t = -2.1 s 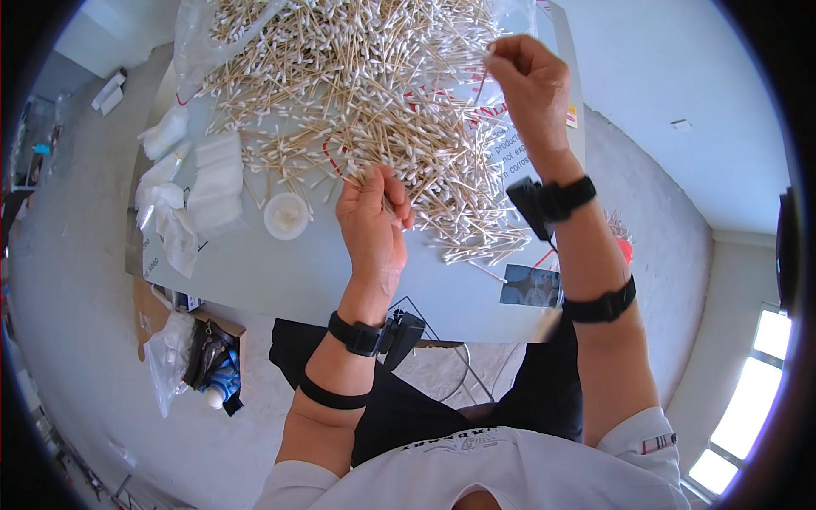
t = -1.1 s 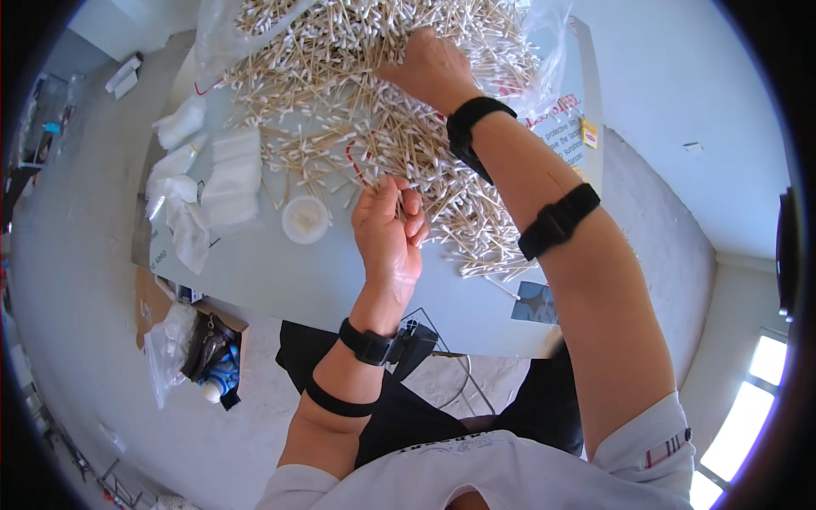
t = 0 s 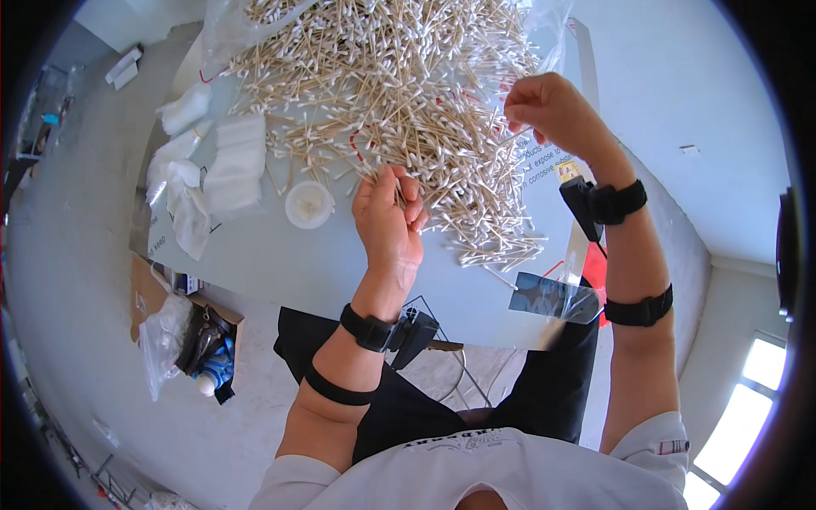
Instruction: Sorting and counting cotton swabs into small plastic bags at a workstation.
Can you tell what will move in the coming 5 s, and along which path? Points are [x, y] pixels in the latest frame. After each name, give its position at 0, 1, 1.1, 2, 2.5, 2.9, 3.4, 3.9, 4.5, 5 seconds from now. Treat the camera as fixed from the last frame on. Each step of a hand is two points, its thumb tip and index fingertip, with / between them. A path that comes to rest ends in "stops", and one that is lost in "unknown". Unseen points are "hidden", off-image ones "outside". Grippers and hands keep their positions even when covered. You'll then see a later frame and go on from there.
right hand: [508, 109]/[514, 116] [476, 93]/[486, 103] [474, 97]/[485, 107] [391, 88]/[362, 65] [434, 74]/[427, 68] [498, 105]/[486, 105] [432, 24]/[436, 14] [412, 17]/[428, 2] [485, 77]/[482, 74] [522, 152]/[516, 138]

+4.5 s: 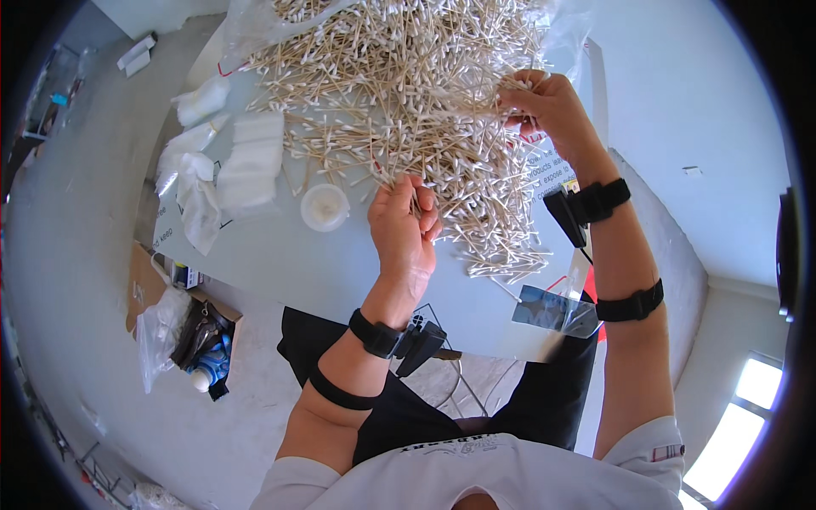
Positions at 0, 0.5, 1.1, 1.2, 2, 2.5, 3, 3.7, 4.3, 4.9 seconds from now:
left hand: [404, 176]/[415, 184] [398, 175]/[410, 185] [397, 176]/[410, 182] [395, 177]/[409, 182] [403, 174]/[415, 183] [399, 175]/[410, 183] [399, 174]/[410, 184] [402, 174]/[412, 184] [402, 174]/[412, 183] [431, 171]/[429, 177]
right hand: [503, 93]/[500, 90] [534, 169]/[529, 155] [519, 138]/[516, 122] [503, 152]/[497, 140] [415, 51]/[433, 49] [502, 96]/[500, 91] [530, 167]/[529, 159] [474, 95]/[476, 93] [470, 94]/[471, 99] [456, 161]/[455, 171]

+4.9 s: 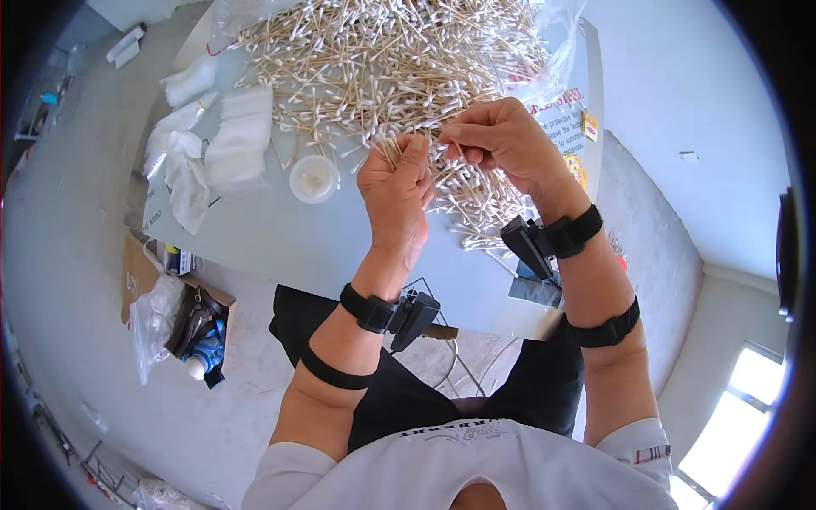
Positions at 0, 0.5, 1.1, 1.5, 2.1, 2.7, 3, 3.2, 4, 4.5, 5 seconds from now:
small bundle of cotton swabs: [394, 153] [395, 168] [396, 174] [391, 170] [390, 170] [392, 163] [394, 161] [400, 157] [399, 157] [403, 161] [406, 163]
left hand: [422, 141]/[420, 147] [405, 151]/[405, 157] [397, 155]/[402, 166] [388, 153]/[395, 165] [387, 149]/[395, 159] [402, 145]/[410, 161] [404, 147]/[412, 160] stops
right hand: [448, 130]/[447, 141] [491, 111]/[490, 107] [429, 93]/[420, 81] [356, 105]/[340, 78] [409, 112]/[415, 113] [423, 171]/[418, 167] [404, 120]/[408, 116] [386, 41]/[403, 32] [438, 47]/[450, 50] [505, 125]/[509, 116] [475, 96]/[475, 72]

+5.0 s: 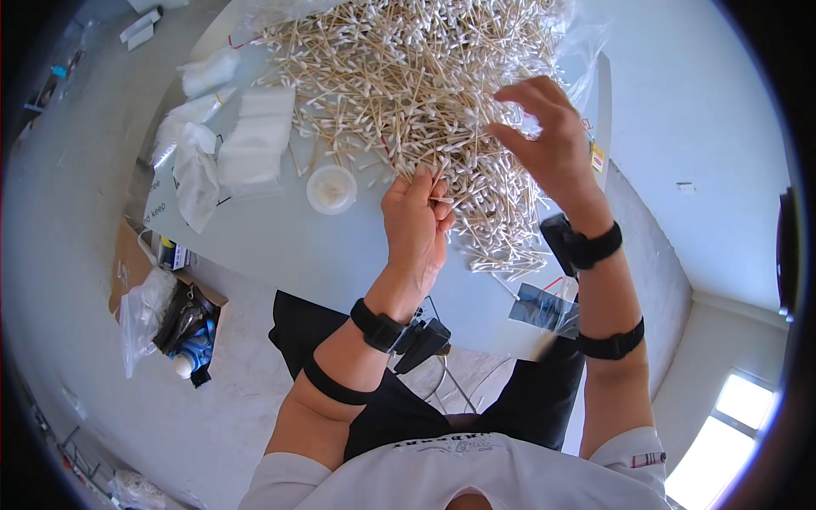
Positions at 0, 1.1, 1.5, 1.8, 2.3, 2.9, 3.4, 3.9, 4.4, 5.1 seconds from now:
small bundle of cotton swabs: [425, 181] [440, 191] [444, 201] [435, 194] [425, 192] stops
left hand: [424, 166]/[434, 175] [435, 163]/[453, 175] [433, 165]/[452, 183] [425, 160]/[439, 189] [409, 155]/[425, 188] [405, 152]/[422, 186] [405, 155]/[422, 188] stops
right hand: [501, 122]/[503, 99] [531, 161]/[520, 163] [477, 202]/[478, 198] [509, 139]/[519, 133] [501, 171]/[510, 161] [459, 128]/[466, 106] [433, 76]/[455, 59] [429, 41]/[443, 41] [513, 116]/[518, 126] [537, 142]/[529, 139]

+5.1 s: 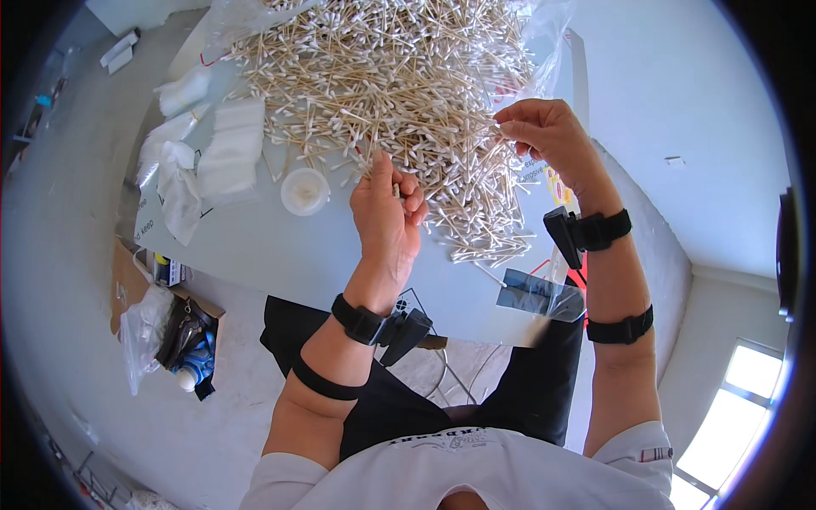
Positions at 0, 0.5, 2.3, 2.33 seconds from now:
right hand: [506, 125]/[499, 124] [472, 107]/[468, 94] [456, 138]/[461, 117] [448, 144]/[453, 121]

